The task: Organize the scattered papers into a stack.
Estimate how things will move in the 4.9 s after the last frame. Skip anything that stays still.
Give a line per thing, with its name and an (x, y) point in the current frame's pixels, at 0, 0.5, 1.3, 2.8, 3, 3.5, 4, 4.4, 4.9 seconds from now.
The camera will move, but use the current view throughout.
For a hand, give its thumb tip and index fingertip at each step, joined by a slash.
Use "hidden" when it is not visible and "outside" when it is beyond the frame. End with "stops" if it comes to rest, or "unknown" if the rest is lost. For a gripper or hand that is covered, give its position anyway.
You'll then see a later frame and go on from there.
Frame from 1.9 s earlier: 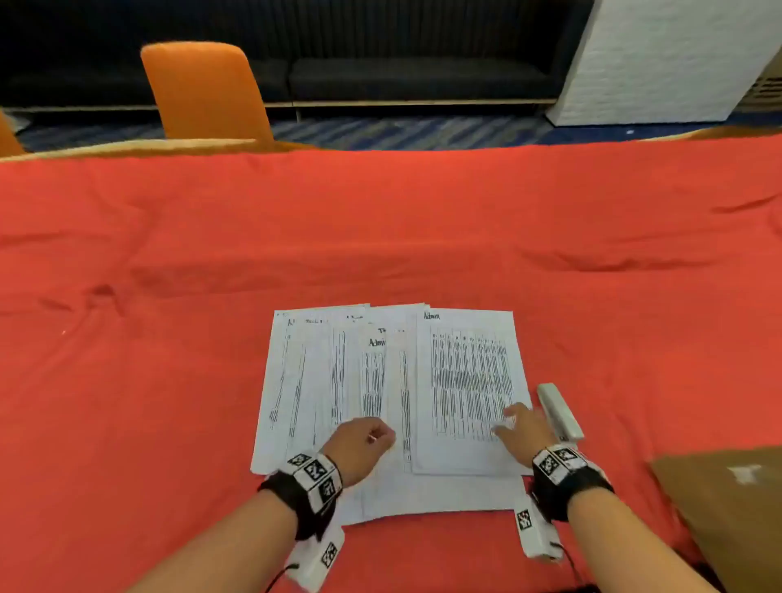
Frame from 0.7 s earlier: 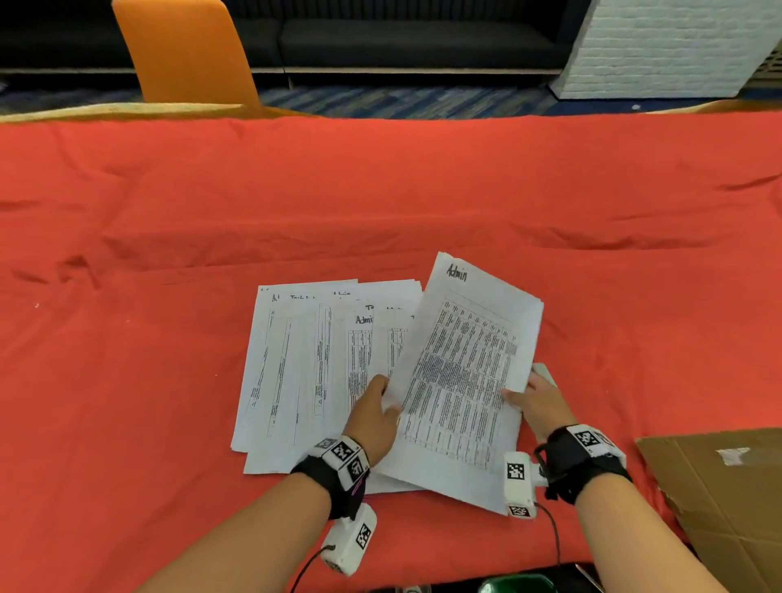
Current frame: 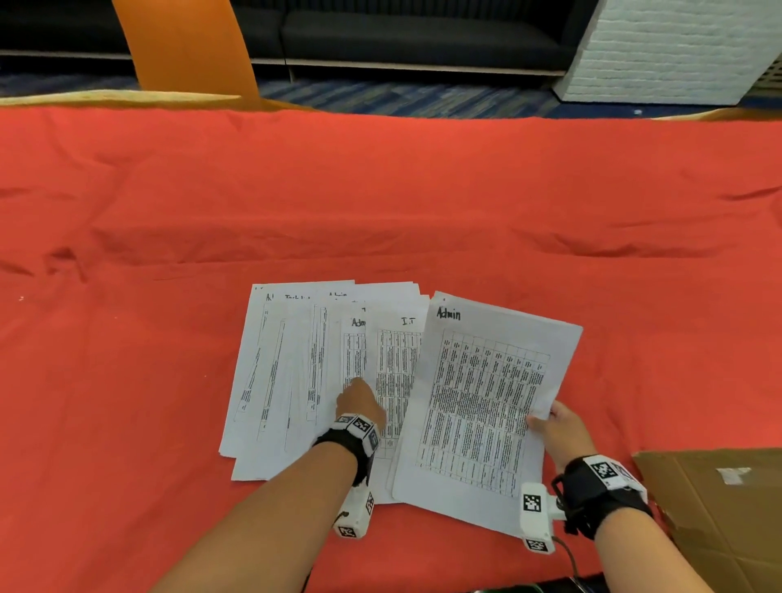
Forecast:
stack of printed sheets headed Admin: (484, 411) (463, 395) (471, 400) (467, 392) (455, 390) (453, 386) (456, 389) (456, 388) (443, 387)
left hand: (378, 408)/(367, 395) (388, 397)/(395, 393) (378, 401)/(362, 379) (356, 386)/(343, 364) (349, 374)/(361, 369) (355, 373)/(365, 372) (347, 394)/(323, 373) (342, 394)/(331, 368) (347, 374)/(348, 358)
right hand: (528, 419)/(523, 403) (496, 400)/(505, 387) (510, 412)/(507, 392) (504, 401)/(502, 379) (491, 396)/(488, 377) (491, 385)/(506, 354) (496, 387)/(493, 365) (496, 387)/(495, 365) (484, 387)/(482, 366)

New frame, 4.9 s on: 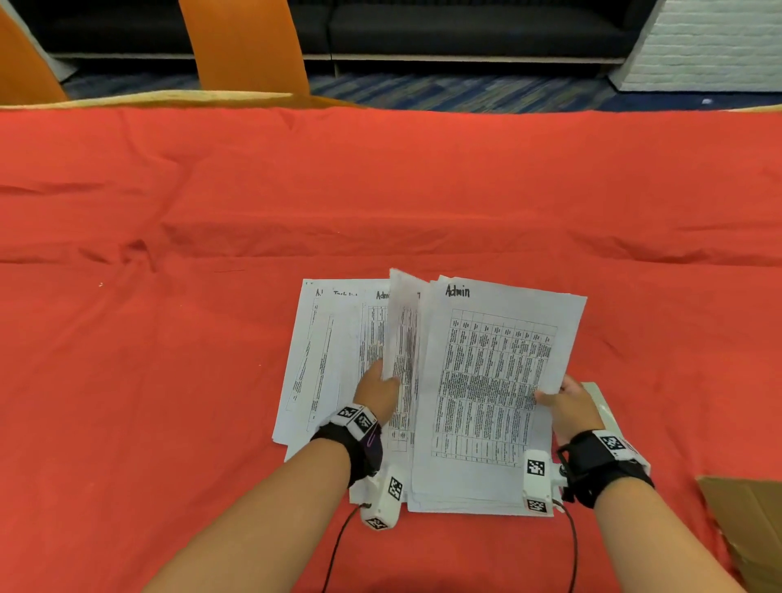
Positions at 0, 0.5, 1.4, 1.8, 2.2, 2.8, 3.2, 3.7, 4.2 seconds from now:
stack of printed sheets headed Admin: (491, 394) (454, 378) (411, 331) (408, 332) (402, 337) (405, 335) (396, 312) (213, 394) (218, 412)
bunch of printed sheets headed Admin, numbered 1: (335, 364) (335, 364) (335, 364) (335, 364) (335, 364) (335, 364) (335, 364) (335, 364) (397, 386)
left hand: (395, 374)/(396, 358) (403, 359)/(403, 327) (356, 313)/(342, 301) (352, 304)/(340, 287) (350, 322)/(335, 301) (354, 331)/(344, 317) (337, 342)/(326, 325) (161, 416)/(153, 407) (198, 395)/(180, 378)
right hand: (534, 396)/(532, 375) (490, 372)/(508, 350) (446, 332)/(451, 311) (444, 323)/(446, 306) (439, 341)/(446, 318) (436, 340)/(438, 326) (423, 351)/(425, 343) (450, 397)/(478, 377) (494, 400)/(496, 389)

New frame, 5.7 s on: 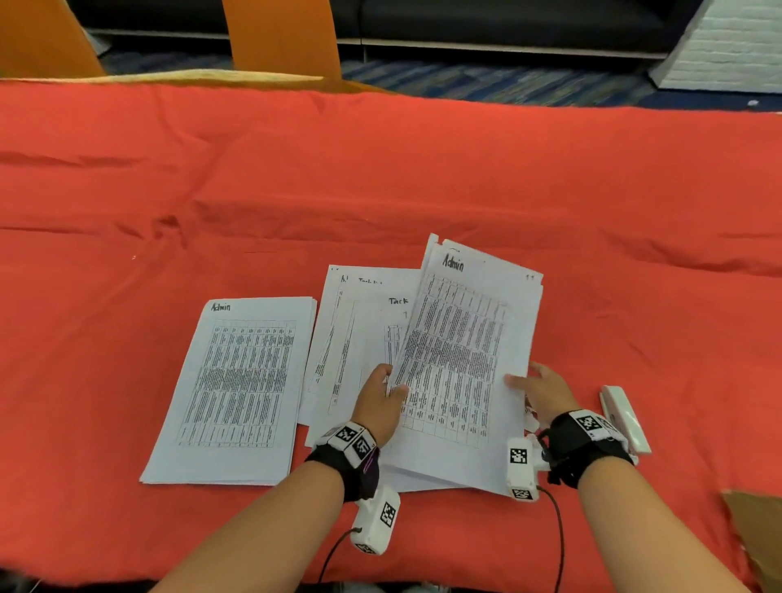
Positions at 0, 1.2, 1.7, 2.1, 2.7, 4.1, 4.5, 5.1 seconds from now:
bunch of printed sheets headed Admin, numbered 1: (459, 364) (455, 382) (419, 387) (451, 370) (482, 355) (418, 372) (441, 370) (475, 354)
left hand: (403, 383)/(397, 368) (379, 379)/(376, 345) (390, 361)/(385, 350) (369, 373)/(365, 355) (352, 377)/(346, 358) (364, 375)/(376, 355) (380, 375)/(379, 353) (373, 371)/(356, 351)
right hand: (506, 379)/(514, 367) (514, 388)/(508, 375) (491, 372)/(508, 355) (518, 382)/(520, 369) (538, 383)/(545, 375) (484, 371)/(495, 351) (509, 377)/(507, 362) (543, 377)/(545, 361)

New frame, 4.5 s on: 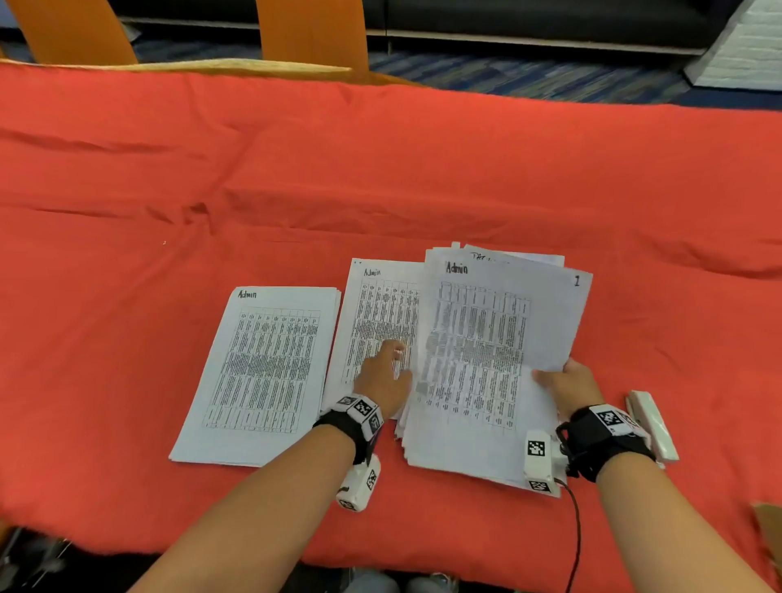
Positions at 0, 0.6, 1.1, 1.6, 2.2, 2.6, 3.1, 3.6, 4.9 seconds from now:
bunch of printed sheets headed Admin, numbered 1: (491, 364) (525, 358) (528, 346) (501, 326) (487, 289) (483, 292) (478, 307) (477, 306) (474, 298)
left hand: (405, 368)/(404, 346) (396, 364)/(380, 344) (374, 335)/(380, 335) (422, 320)/(422, 318) (422, 312)/(409, 283) (426, 284)/(418, 261) (432, 279)/(413, 257) (426, 273)/(417, 256) (420, 266)/(416, 253)
right hand: (534, 377)/(533, 362) (570, 378)/(573, 362) (570, 366)/(574, 351) (540, 346)/(537, 325) (528, 316)/(534, 295) (514, 303)/(521, 284) (561, 261)/(541, 262) (545, 277)/(547, 256) (510, 279)/(520, 255)

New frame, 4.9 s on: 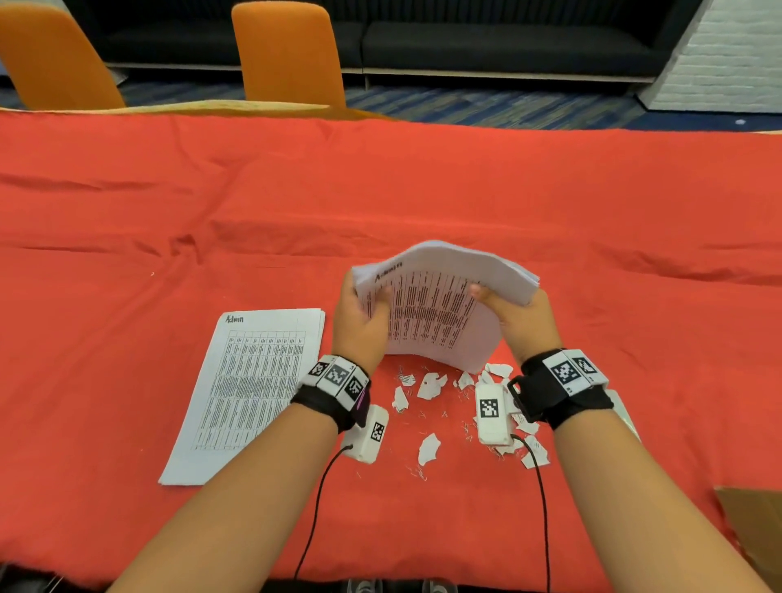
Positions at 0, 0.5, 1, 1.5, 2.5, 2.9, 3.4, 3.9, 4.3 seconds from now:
bunch of printed sheets headed Admin, numbered 1: (440, 307) (436, 308) (440, 289) (308, 307) (257, 393) (342, 314) (428, 325) (436, 322) (431, 268)
left hand: (391, 282)/(385, 269) (386, 306)/(381, 288) (389, 315)/(374, 298) (244, 317)/(243, 299) (208, 379)/(210, 371) (283, 308)/(282, 298) (373, 335)/(367, 307) (386, 311)/(380, 294) (383, 288)/(352, 285)
right hand: (470, 289)/(477, 267) (462, 315)/(470, 304) (461, 326)/(464, 317) (354, 321)/(354, 307) (294, 382)/(302, 377) (383, 332)/(385, 313) (478, 351)/(475, 324) (468, 344)/(469, 326) (518, 330)/(513, 320)

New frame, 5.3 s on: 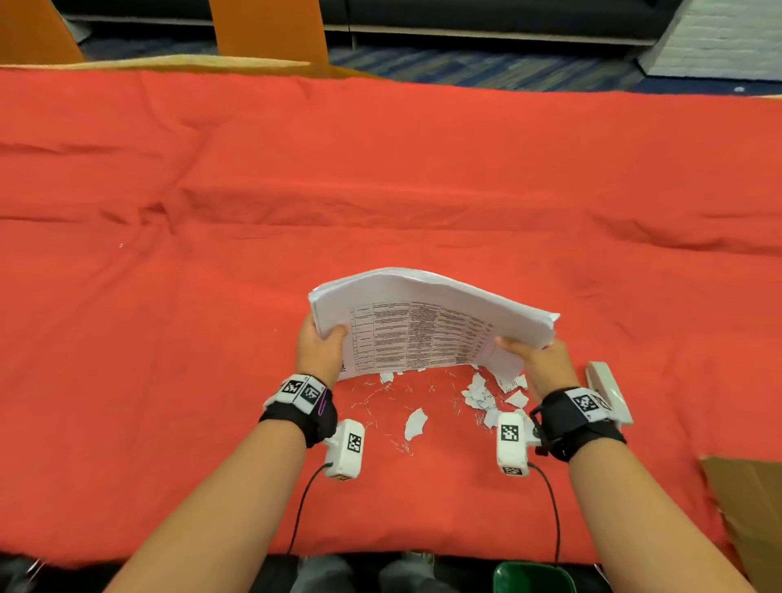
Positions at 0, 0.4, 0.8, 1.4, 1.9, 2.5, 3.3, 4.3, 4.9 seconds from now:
bunch of printed sheets headed Admin, numbered 1: (428, 328) (428, 323) (430, 290) (484, 263) (454, 276) (443, 293) (477, 248) (472, 317) (449, 353)
left hand: (344, 327)/(338, 308) (347, 320)/(339, 303) (341, 283)/(338, 271) (374, 309)/(370, 295) (378, 285)/(382, 271) (376, 295)/(372, 281) (398, 244)/(400, 241) (369, 253)/(363, 235) (378, 294)/(389, 301)
right hand: (496, 343)/(504, 325) (494, 347)/(501, 326) (522, 285)/(529, 285) (511, 283)/(522, 272) (490, 296)/(497, 275) (472, 302)/(476, 290) (514, 267)/(550, 244) (523, 297)/(537, 312) (486, 365)/(483, 370)

